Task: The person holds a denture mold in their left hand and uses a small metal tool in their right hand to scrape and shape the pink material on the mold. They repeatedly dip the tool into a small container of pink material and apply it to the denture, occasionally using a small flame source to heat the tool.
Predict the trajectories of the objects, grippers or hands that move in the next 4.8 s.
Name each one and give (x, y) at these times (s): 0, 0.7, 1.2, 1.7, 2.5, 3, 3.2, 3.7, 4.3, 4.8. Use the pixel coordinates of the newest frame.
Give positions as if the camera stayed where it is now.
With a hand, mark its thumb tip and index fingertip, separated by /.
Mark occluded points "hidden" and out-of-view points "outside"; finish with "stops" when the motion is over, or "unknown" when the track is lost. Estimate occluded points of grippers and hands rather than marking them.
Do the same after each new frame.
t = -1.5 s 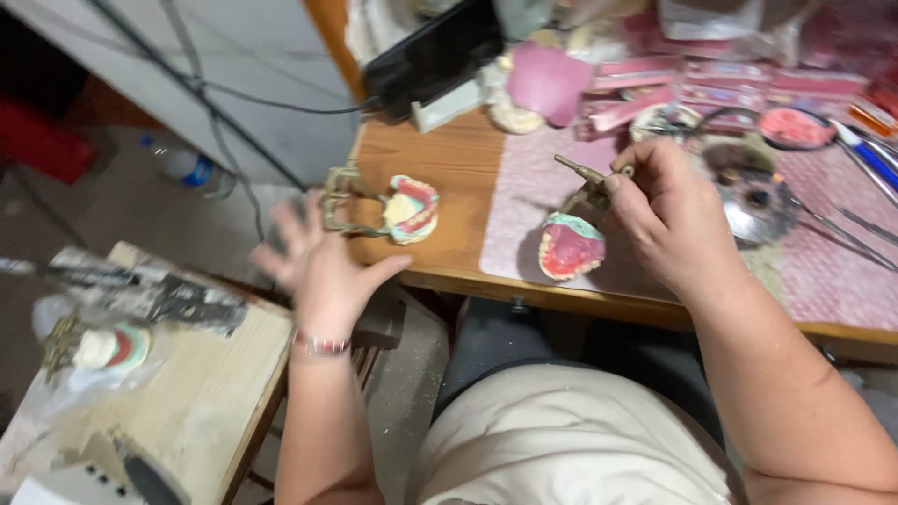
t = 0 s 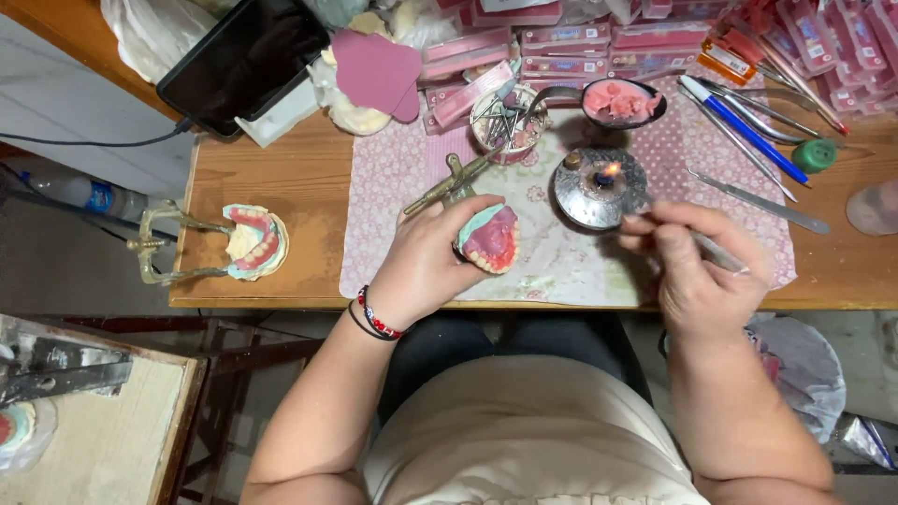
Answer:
thin metal wax spatula: (697, 240) (679, 217) (562, 316) (550, 315) (562, 315) (554, 316) (555, 315) (552, 307) (544, 307) (586, 308)
left hand: (478, 270)/(498, 200) (455, 261)/(485, 203) (475, 267)/(480, 202) stops
right hand: (666, 226)/(660, 210) (686, 209)/(660, 196) (530, 311)/(549, 310) (540, 309)/(531, 313) (532, 298)/(539, 316) (524, 301)/(528, 302) (527, 305)/(530, 304) (528, 294)/(549, 309) (518, 289)/(536, 304) (548, 297)/(577, 306)

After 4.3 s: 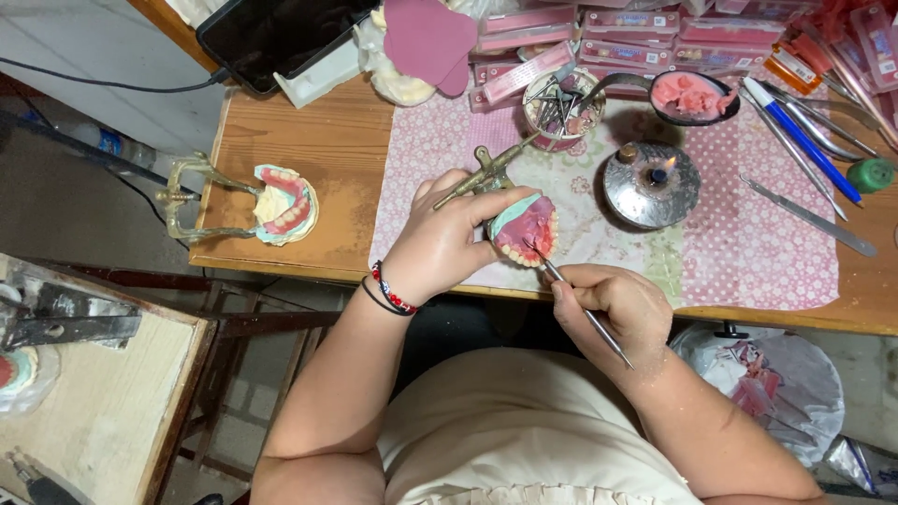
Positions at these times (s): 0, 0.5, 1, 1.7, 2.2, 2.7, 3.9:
thin metal wax spatula: (581, 304) (628, 310) (609, 314) (663, 279) (627, 283) (825, 106) (778, 219)
right hand: (555, 283)/(573, 300) (586, 294)/(616, 307) (575, 290)/(592, 306) (623, 258)/(612, 254) (597, 241)/(604, 254) (748, 74)/(797, 99) (737, 199)/(738, 192)

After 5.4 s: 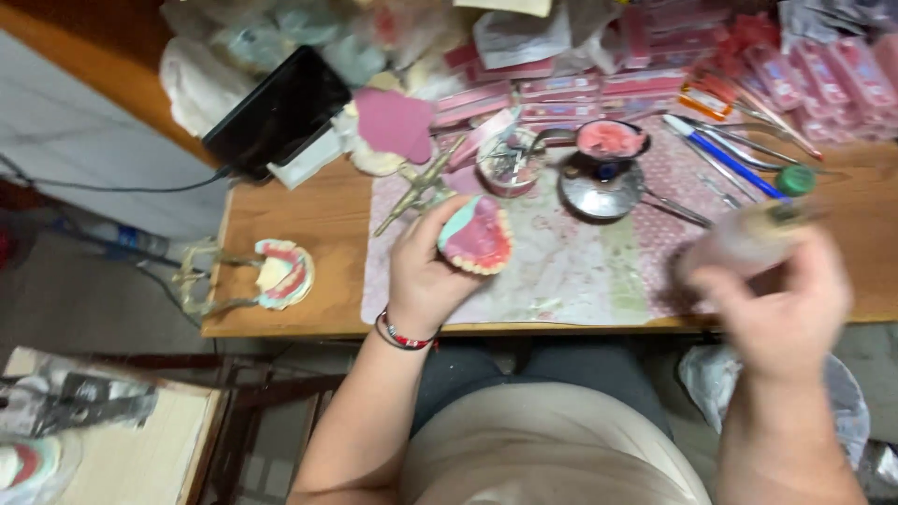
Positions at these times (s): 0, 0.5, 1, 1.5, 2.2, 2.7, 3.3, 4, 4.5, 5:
upper denture mold on brass arm: (474, 234) (482, 234) (487, 235) (483, 235) (484, 245) (493, 255) (480, 266) (465, 267) (453, 225) (462, 229)
translucent plastic torch bottle: (744, 245) (557, 290) (538, 297) (552, 294) (553, 280) (563, 258) (558, 277) (618, 280) (748, 252) (871, 226)
left hand: (498, 262)/(468, 202) (489, 260)/(470, 200) (488, 259)/(480, 200) (495, 258)/(478, 201) (512, 274)/(478, 208) (502, 276)/(486, 221) (498, 294)/(488, 227) (490, 295)/(480, 223) (486, 263)/(457, 204) (497, 268)/(466, 204)
right hand: (694, 268)/(750, 236) (545, 326)/(564, 268) (531, 335)/(541, 279) (547, 329)/(558, 274) (551, 315)/(561, 259) (554, 289)/(571, 234) (551, 310)/(557, 257) (598, 310)/(616, 265) unknown

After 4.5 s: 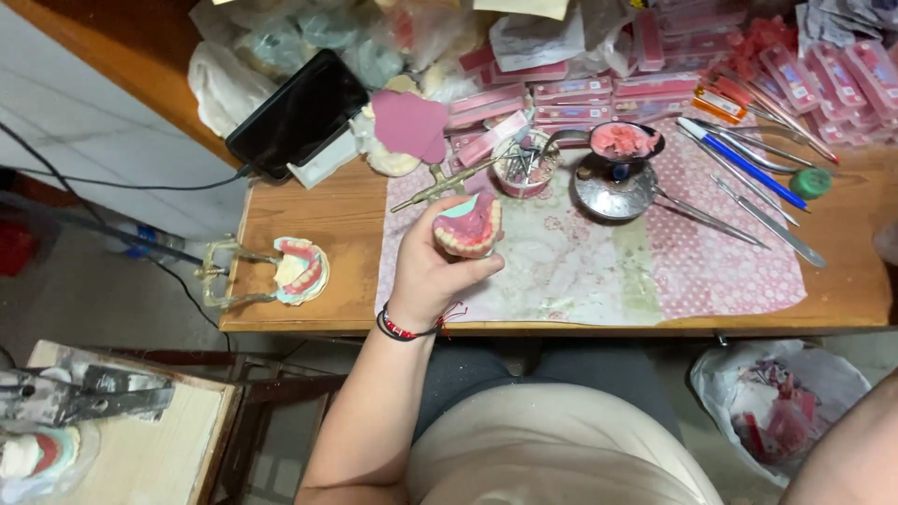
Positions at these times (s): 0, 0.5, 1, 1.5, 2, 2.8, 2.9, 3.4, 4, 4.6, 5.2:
upper denture mold on brass arm: (467, 224) (477, 228) (496, 255) (514, 236) (504, 264) (497, 264) (496, 261) (497, 263) (496, 263) (496, 266) (496, 276)
thin metal wax spatula: (709, 219) (709, 219) (678, 242) (713, 195) (706, 190) (713, 191) (716, 188) (714, 187) (710, 189) (705, 189) (618, 258)
translucent plastic torch bottle: (756, 253) (879, 228) stops
left hand: (500, 262)/(471, 204) (511, 266)/(480, 204) (510, 275)/(502, 216) (548, 276)/(514, 203) (538, 290)/(513, 226) (530, 299)/(500, 236) (530, 298)/(500, 236) (528, 299)/(502, 238) (527, 298)/(502, 236) (525, 299)/(503, 238) (519, 313)/(507, 249)

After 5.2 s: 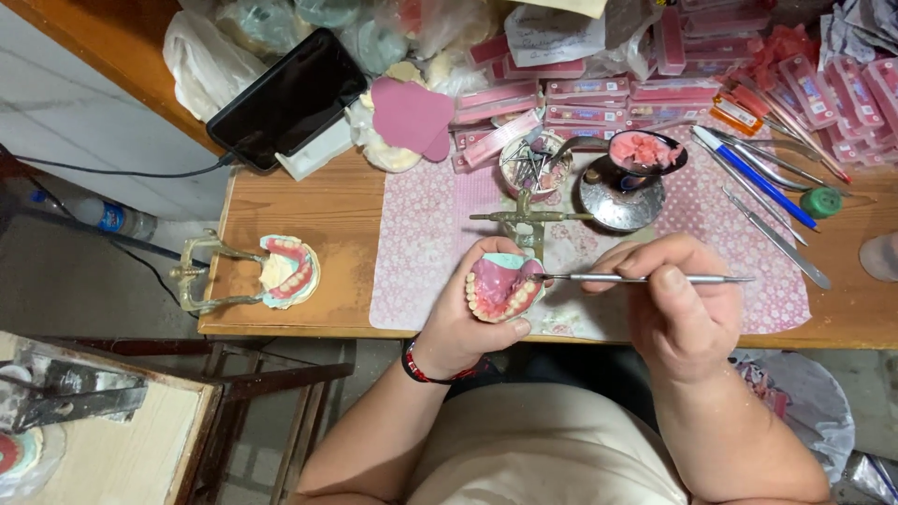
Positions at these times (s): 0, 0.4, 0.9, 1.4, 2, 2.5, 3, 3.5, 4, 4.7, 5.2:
upper denture mold on brass arm: (504, 286) (503, 286) (504, 285) (504, 286) (503, 285) (501, 284) (499, 285) (500, 290) (502, 293) (526, 271) (523, 272)
thin metal wax spatula: (641, 278) (643, 287) (642, 291) (632, 281) (635, 272) (624, 272) (609, 272) (604, 260) (699, 230) (749, 186) (740, 205)
left hand: (528, 327)/(517, 256) (528, 327)/(515, 256) (529, 327)/(516, 256) (537, 329)/(517, 254) (537, 331)/(517, 254) (531, 333)/(514, 251) (528, 331)/(514, 250) (525, 346)/(519, 257) (529, 334)/(517, 261) (559, 300)/(528, 236) (549, 298)/(526, 237)
right hand: (662, 272)/(631, 272) (653, 287)/(627, 280) (656, 291)/(632, 286) (648, 277)/(618, 278) (656, 266)/(626, 267) (645, 265)/(617, 266) (626, 266)/(601, 266) (629, 254)/(601, 254) (722, 226)/(689, 222) (769, 172)/(740, 178) (766, 197)/(732, 202)

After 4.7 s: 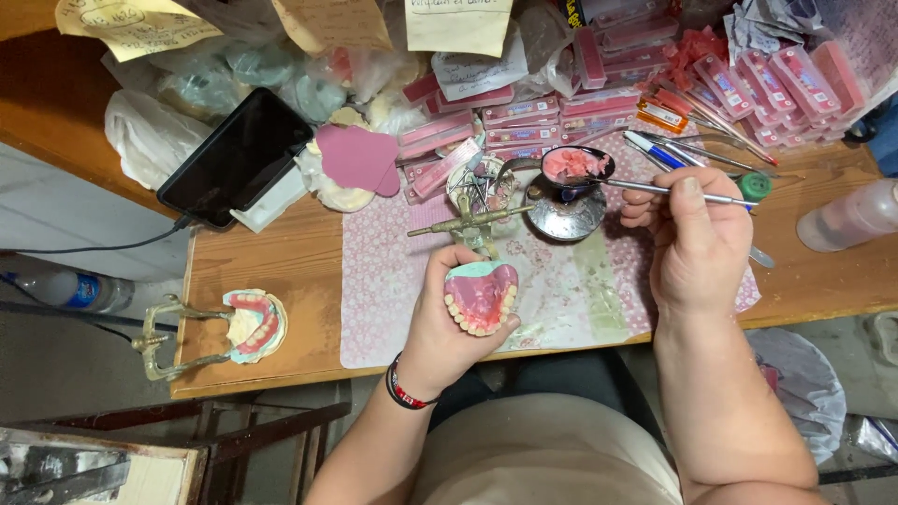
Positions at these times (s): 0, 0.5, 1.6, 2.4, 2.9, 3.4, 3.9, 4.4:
upper denture mold on brass arm: (480, 297) (479, 298) (480, 307) (478, 307) (477, 309) (467, 308) (486, 262) (488, 273)
thin metal wax spatula: (671, 191) (663, 210) (591, 269) (595, 277) (576, 271) (622, 237) (658, 205) (655, 208)
left hand: (515, 321)/(477, 263) (507, 319)/(477, 264) (501, 329)/(475, 272) (502, 332)/(476, 274) (505, 339)/(481, 277) (504, 337)/(473, 269) (510, 283)/(476, 227) (507, 290)/(475, 236)
right hand: (684, 177)/(663, 183) (682, 201)/(657, 207) (621, 258)/(592, 261) (627, 259)/(598, 267) (598, 249)/(577, 257) (663, 213)/(627, 222) (664, 191)/(635, 191) (663, 193)/(639, 196)

